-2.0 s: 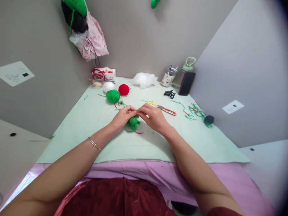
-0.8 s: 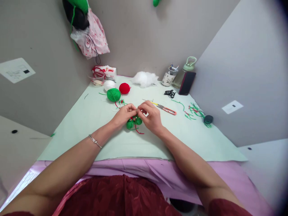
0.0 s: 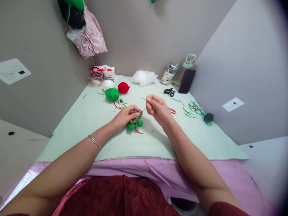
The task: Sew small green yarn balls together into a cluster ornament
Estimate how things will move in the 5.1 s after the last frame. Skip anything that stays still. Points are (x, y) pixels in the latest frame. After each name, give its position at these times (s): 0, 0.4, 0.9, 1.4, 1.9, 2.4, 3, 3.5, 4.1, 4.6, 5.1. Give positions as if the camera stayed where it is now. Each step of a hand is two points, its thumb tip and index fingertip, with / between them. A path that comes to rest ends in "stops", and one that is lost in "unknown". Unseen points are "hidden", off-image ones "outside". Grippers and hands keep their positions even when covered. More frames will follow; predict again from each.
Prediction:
green yarn ball cluster ornament: (134, 124) (134, 116) (134, 112) (135, 113) (134, 112) (133, 114) (137, 122) (134, 124) (134, 126) (133, 122) (129, 114)
left hand: (142, 114)/(141, 113) (138, 106)/(137, 106) (134, 102)/(131, 102) (136, 105)/(132, 104) (135, 105)/(131, 104) (137, 107)/(135, 105) (141, 112)/(141, 113) (143, 113)/(139, 117) (143, 114)/(140, 117) (142, 113)/(140, 114) (137, 107)/(136, 105)
right hand: (147, 98)/(149, 101) (152, 95)/(152, 97) (141, 107)/(140, 109) (140, 107)/(139, 110) (140, 107)/(138, 107) (139, 109)/(139, 108) (139, 108)/(140, 111) (144, 100)/(147, 104) (151, 96)/(155, 102) (157, 92)/(158, 93) (142, 106)/(141, 108)

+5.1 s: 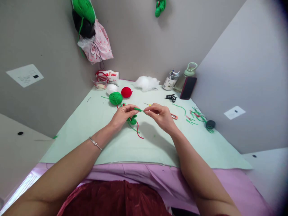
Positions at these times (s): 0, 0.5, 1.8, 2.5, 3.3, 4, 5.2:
green yarn ball cluster ornament: (132, 119) (133, 120) (134, 124) (136, 129) (132, 124) (135, 121) (135, 123)
orange thread snips: (174, 116) (174, 116) (174, 116) (174, 116) (169, 106) (167, 101) (152, 105)
left hand: (140, 111)/(139, 110) (141, 114)/(140, 113) (144, 120)/(140, 121) (148, 126)/(145, 128) (140, 112)/(139, 116) (141, 113)/(142, 110) (141, 114)/(142, 111)
right hand: (145, 112)/(144, 113) (144, 113)/(144, 115) (142, 116)/(140, 119) (154, 101)/(155, 107) (157, 103)/(157, 106) (166, 105)/(163, 101) (152, 106)/(150, 108)

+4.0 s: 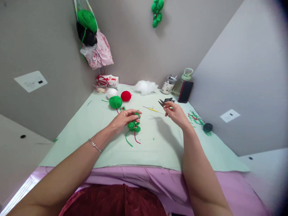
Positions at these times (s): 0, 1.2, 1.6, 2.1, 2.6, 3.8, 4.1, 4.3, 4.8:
green yarn ball cluster ornament: (134, 124) (135, 126) (134, 126) (142, 131) stops
orange thread snips: (165, 105) (151, 109) (174, 121) (170, 119) stops
large green yarn ball: (116, 102) (116, 102) (116, 102) (116, 102) (116, 102) (116, 102) (120, 103) (125, 104) (120, 103)
left hand: (140, 117)/(141, 114) (140, 117)/(141, 114) (138, 115)/(138, 114) (120, 107)/(122, 105) (123, 112)/(127, 108) (129, 109)/(130, 105) (124, 110)/(123, 100) (126, 110)/(131, 104) (115, 99)/(117, 97)
right hand: (164, 108)/(162, 105) (151, 109)/(149, 112) (152, 113)/(149, 113) (154, 119)/(152, 120) (156, 120)/(152, 121) (144, 116)/(144, 118) (145, 116)/(144, 118) (146, 115)/(145, 116) (147, 113)/(146, 114)

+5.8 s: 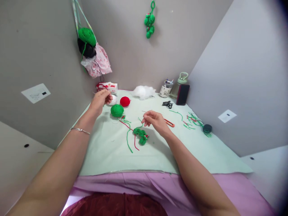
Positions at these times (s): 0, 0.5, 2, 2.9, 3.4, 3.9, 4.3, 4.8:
left hand: (111, 92)/(110, 97) (141, 113)/(142, 119) (136, 118)/(141, 111) (136, 121)/(142, 112) (136, 121)/(141, 112) stops

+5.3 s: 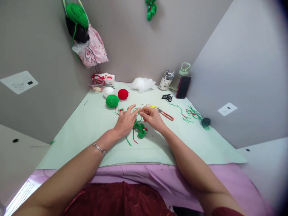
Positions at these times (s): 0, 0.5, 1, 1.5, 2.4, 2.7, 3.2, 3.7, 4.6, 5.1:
green yarn ball cluster ornament: (141, 130) (141, 130) (141, 130) (141, 130) (141, 130) (141, 130) (142, 130) (131, 120) (139, 123) (136, 120)
small green yarn ball with tail: hidden (134, 120) (134, 120) (134, 120) (136, 118) (139, 117) (153, 116) (143, 120) (142, 122) (143, 118)
metal sewing needle: hidden hidden hidden hidden (141, 108) (144, 107) hidden hidden hidden (147, 103)
left hand: (135, 115)/(141, 109) (135, 113)/(137, 112) (137, 111)/(135, 111) (134, 112)/(133, 113) (131, 107)/(130, 110) (136, 109)/(133, 107) (139, 125)/(142, 124) (137, 109)/(134, 111) (140, 119)/(140, 119) (138, 112)/(138, 113)
right hand: (140, 113)/(139, 114) (141, 112)/(140, 114) (139, 114)/(138, 115) (140, 113)/(139, 114) (143, 108)/(143, 110) (146, 106)/(147, 107) (157, 98)/(156, 99) (143, 109)/(140, 110) (139, 110)/(141, 114) (148, 105)/(147, 105)

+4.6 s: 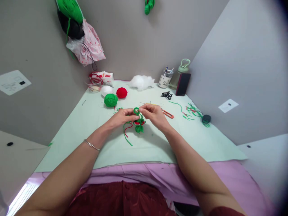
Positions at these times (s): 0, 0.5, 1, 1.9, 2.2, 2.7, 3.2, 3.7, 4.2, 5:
green yarn ball cluster ornament: (139, 122) (135, 119) (136, 119) (134, 113) (134, 112) (135, 118) (138, 117) (138, 119) (137, 119) (136, 122)
small green yarn ball with tail: (141, 121) (143, 116) (142, 117) (139, 131) (137, 127) (138, 124) (145, 111) hidden hidden hidden
metal sewing needle: hidden (147, 102) (144, 108) hidden hidden hidden (148, 103) hidden hidden hidden
left hand: (140, 117)/(139, 118) (137, 110)/(137, 112) (137, 110)/(136, 111) (134, 109)/(132, 110) (133, 109)/(133, 115) (133, 109)/(133, 113) (135, 113)/(136, 112) (135, 114)/(137, 114) (135, 113)/(137, 114) (137, 113)/(136, 118)
right hand: (138, 109)/(140, 113) (147, 104)/(146, 104) (143, 107)/(145, 107) (138, 114)/(137, 117) (140, 112)/(139, 118) (142, 111)/(143, 111) (150, 101)/(151, 101) (140, 108)/(141, 110) (140, 108)/(141, 110) (139, 112)/(140, 114)

